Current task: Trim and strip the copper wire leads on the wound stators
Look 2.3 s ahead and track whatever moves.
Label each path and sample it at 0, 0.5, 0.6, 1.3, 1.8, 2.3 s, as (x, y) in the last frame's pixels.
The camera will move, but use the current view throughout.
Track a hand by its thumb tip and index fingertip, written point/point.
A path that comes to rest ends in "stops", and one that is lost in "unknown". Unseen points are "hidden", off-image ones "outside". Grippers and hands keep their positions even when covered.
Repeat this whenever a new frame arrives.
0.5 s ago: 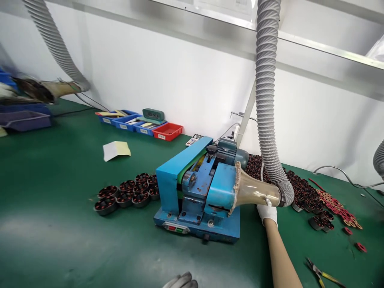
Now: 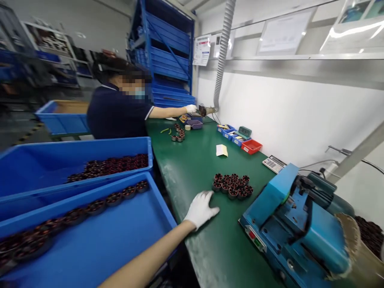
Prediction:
copper-wound stator in metal ring: hidden (224, 229) (232, 252) outside stops
left hand: (218, 209)/(216, 194) (225, 241)/(228, 221) (230, 270)/(236, 241) outside/(263, 276) outside/(266, 281) outside/(263, 284)

